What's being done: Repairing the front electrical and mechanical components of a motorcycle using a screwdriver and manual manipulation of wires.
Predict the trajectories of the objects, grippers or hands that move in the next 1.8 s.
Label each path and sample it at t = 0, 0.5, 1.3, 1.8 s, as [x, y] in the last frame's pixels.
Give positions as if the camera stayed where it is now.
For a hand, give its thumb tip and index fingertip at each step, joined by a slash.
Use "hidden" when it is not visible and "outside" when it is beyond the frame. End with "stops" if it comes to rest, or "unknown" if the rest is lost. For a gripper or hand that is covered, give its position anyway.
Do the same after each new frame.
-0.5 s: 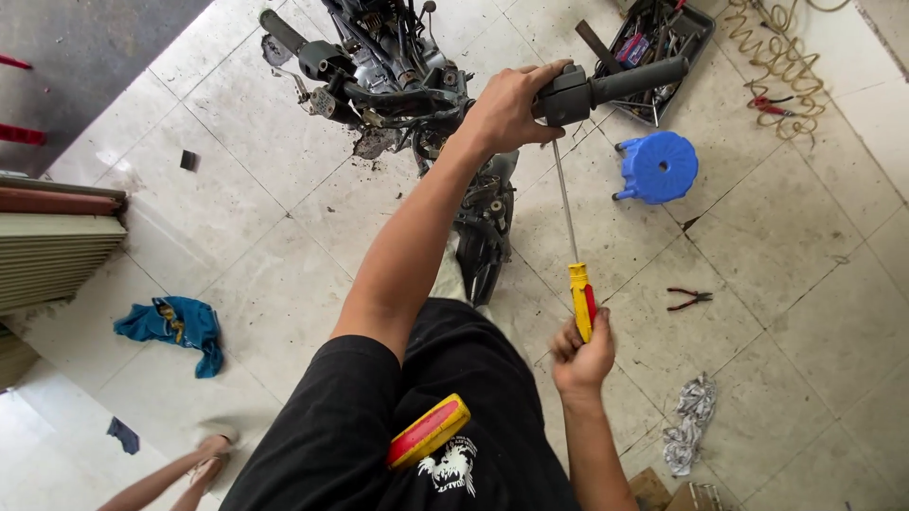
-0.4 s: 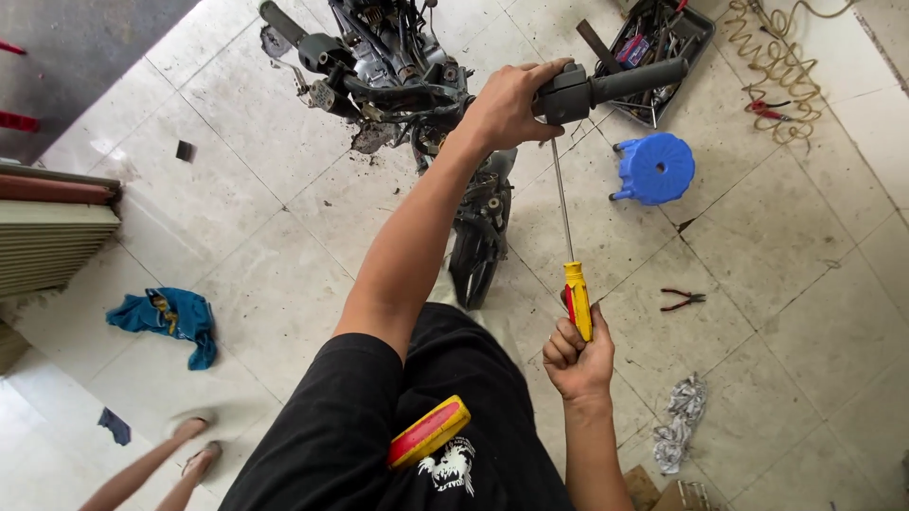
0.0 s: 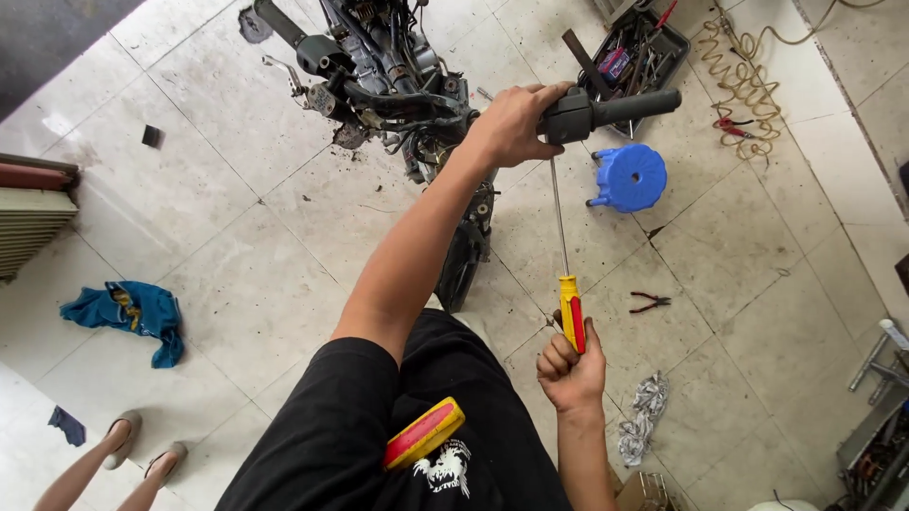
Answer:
left hand: [554, 151]/[571, 82] [516, 137]/[572, 81] [529, 119]/[549, 95] [535, 120]/[552, 97]
right hand: [593, 321]/[565, 318] [590, 329]/[553, 316] [594, 315]/[579, 302] [588, 312]/[571, 312]

